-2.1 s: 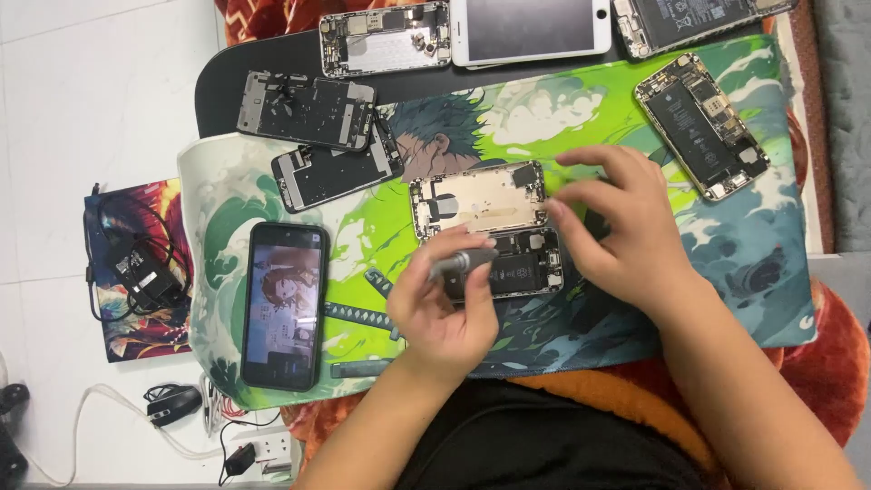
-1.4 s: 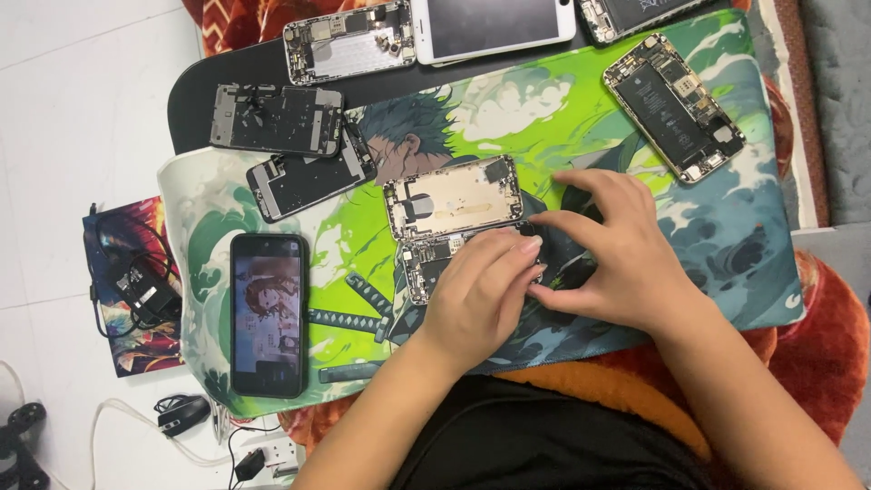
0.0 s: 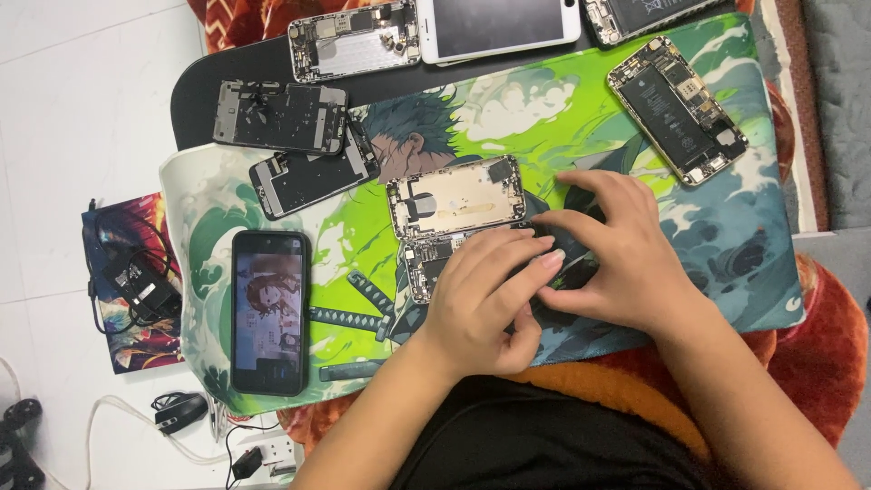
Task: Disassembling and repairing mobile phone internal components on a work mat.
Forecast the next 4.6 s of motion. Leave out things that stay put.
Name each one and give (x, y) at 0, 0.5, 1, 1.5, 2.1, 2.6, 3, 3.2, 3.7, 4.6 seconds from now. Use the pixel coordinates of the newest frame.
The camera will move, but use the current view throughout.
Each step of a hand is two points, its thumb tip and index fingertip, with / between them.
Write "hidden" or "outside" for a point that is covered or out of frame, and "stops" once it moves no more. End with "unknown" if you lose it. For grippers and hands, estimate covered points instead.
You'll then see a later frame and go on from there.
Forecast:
silver precision screwdriver: hidden (533, 256) (494, 268) (478, 302) (391, 285) (500, 271) (517, 249) (522, 246) (523, 244) (536, 248)
left hand: (526, 300)/(553, 260) (535, 269)/(533, 254) (510, 271)/(475, 266) (498, 299)/(458, 317) (417, 281)/(335, 303) (517, 269)/(490, 263) (522, 253)/(517, 227) (530, 248)/(525, 222) (529, 256)/(524, 230) (527, 282)/(558, 241)
right hand: (543, 287)/(540, 221) (539, 287)/(540, 221) (541, 260)/(541, 250) (487, 219)/(488, 214) (517, 189)/(519, 183) (568, 235)/(573, 225) (555, 237)/(555, 228) (545, 272)/(545, 216) (541, 286)/(544, 221) (542, 282)/(548, 221)

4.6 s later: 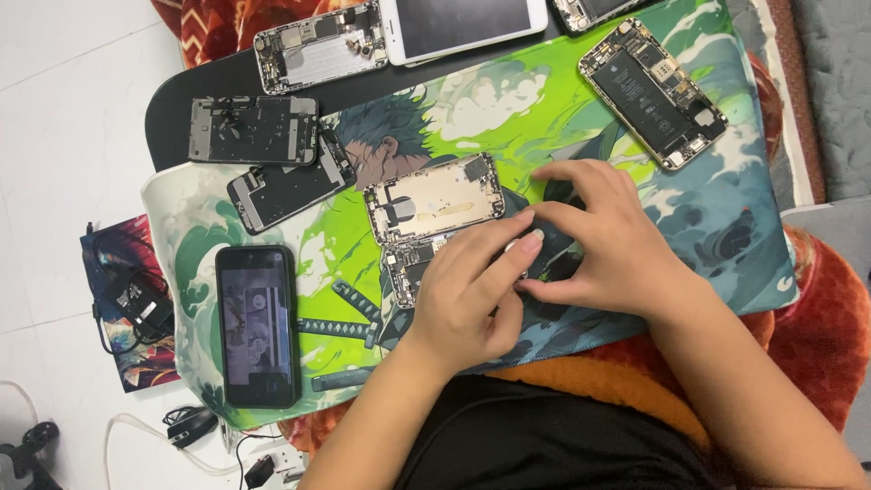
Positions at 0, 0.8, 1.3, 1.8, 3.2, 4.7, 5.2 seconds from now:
silver precision screwdriver: (516, 246) (515, 248) (511, 248) (506, 247) (520, 357) (522, 330) (514, 335)
left hand: (511, 280)/(535, 239) (508, 299)/(534, 242) (509, 288)/(532, 237) (509, 285)/(527, 235) (543, 352)/(542, 362) (535, 333)/(555, 323) (527, 333)/(546, 329)
right hand: (529, 279)/(531, 216) (528, 281)/(527, 219) (528, 281)/(525, 220) (526, 285)/(525, 221) (467, 218)/(463, 207) unknown

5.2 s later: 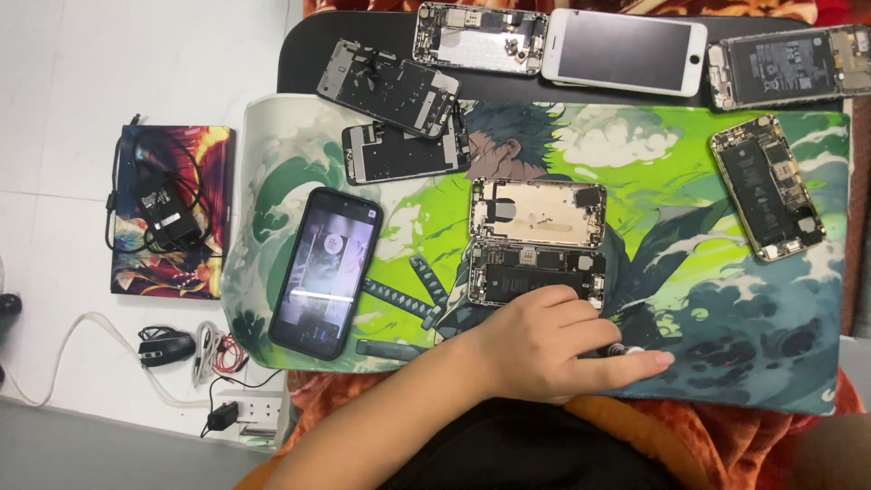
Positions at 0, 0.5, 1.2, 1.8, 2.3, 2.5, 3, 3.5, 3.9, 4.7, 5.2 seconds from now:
silver precision screwdriver: (618, 351) (624, 342) (614, 294) (626, 297) (622, 307) (619, 312) (626, 305) (628, 310) (629, 303) (557, 303) (391, 284)
left hand: (627, 354)/(663, 354) (627, 359)/(664, 350) (615, 307)/(644, 289) (624, 305)/(672, 288) (609, 340)/(671, 318) (604, 345)/(673, 317) (601, 347)/(671, 311) (602, 349)/(668, 317) (617, 312)/(677, 300) (581, 304)/(580, 295) (421, 302)/(367, 249)

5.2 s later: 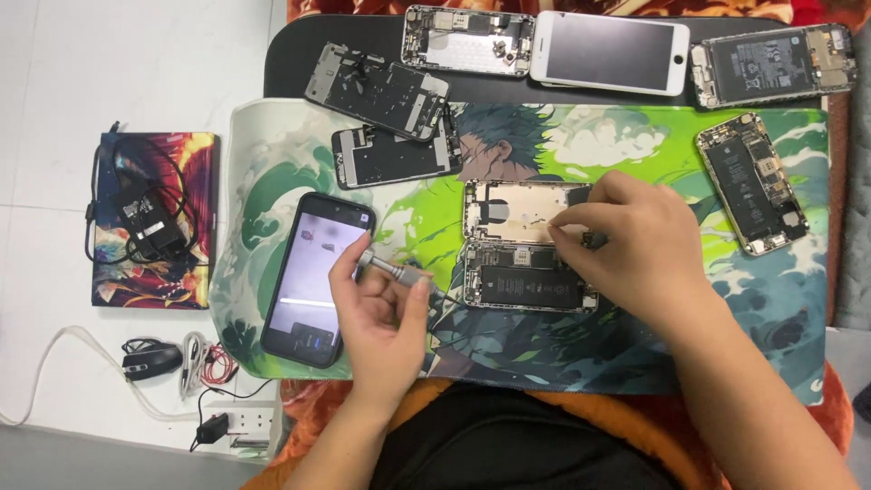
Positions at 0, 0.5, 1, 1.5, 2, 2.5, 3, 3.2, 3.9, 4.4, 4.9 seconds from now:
silver precision screwdriver: (395, 271) (404, 264) (413, 265) (412, 266) (515, 206) (542, 184) (541, 186) (541, 186) (543, 192) stops
left hand: (424, 289)/(370, 236) (430, 284)/(377, 233) (437, 282)/(384, 233) (439, 282)/(383, 235) (527, 218)/(513, 156) (546, 197)/(557, 133) (548, 201)/(541, 135) (550, 203)/(541, 138) (552, 208)/(544, 144) (552, 213)/(551, 149) (554, 212)/(553, 147)
right hand: (561, 229)/(563, 226) (557, 230)/(559, 219) (557, 226)/(559, 220) (555, 229)/(554, 224) (576, 218)/(574, 215) (577, 221)/(572, 217) (563, 228)/(561, 217) (560, 224)/(560, 220) (559, 222)/(561, 221) (561, 224)/(561, 221) (572, 228)/(570, 215)

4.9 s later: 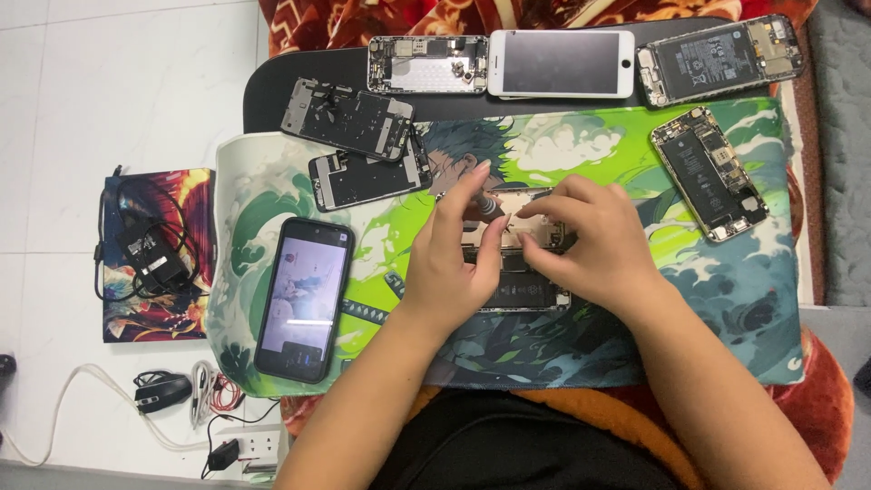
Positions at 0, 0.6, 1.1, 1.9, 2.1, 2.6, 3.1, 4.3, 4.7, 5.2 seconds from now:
silver precision screwdriver: (487, 206) (488, 233) (488, 235) hidden hidden hidden hidden hidden hidden hidden
left hand: (501, 219)/(485, 162) (498, 246)/(492, 194) (499, 245)/(496, 197) (511, 259)/(526, 224) (511, 253)/(530, 221) (514, 254)/(545, 227) (524, 251)/(536, 226) (513, 252)/(520, 229) (511, 252)/(516, 230) (520, 252)/(516, 232)
right hand: (527, 232)/(522, 221) (534, 301)/(529, 241) (534, 309)/(525, 242) (538, 308)/(530, 240) (542, 309)/(531, 240) (535, 309)/(558, 264) (535, 311)/(543, 255) (538, 309)/(528, 240) stops

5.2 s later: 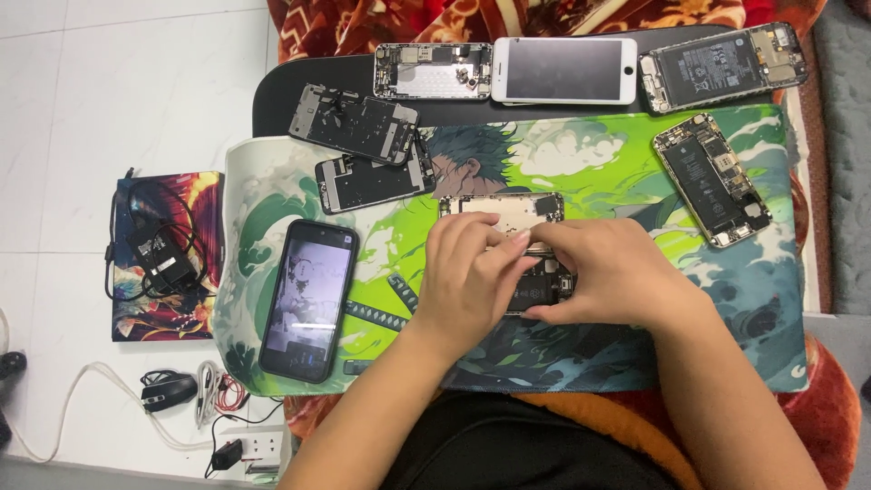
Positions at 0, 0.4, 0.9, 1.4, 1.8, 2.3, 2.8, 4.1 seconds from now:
silver precision screwdriver: hidden hidden hidden hidden (506, 250) (487, 231) (499, 221) (488, 225)
left hand: (528, 254)/(524, 235) (528, 254)/(528, 234) (525, 257)/(541, 234) (527, 253)/(529, 232) (519, 257)/(514, 230) (498, 241)/(484, 211) (507, 231)/(490, 200) (504, 235)/(476, 203)
right hand: (540, 316)/(535, 247) (543, 312)/(537, 245) (546, 315)/(547, 255) (542, 314)/(536, 247) (540, 317)/(531, 243) (542, 318)/(532, 245) (552, 239)/(546, 229) (525, 236)/(522, 228)

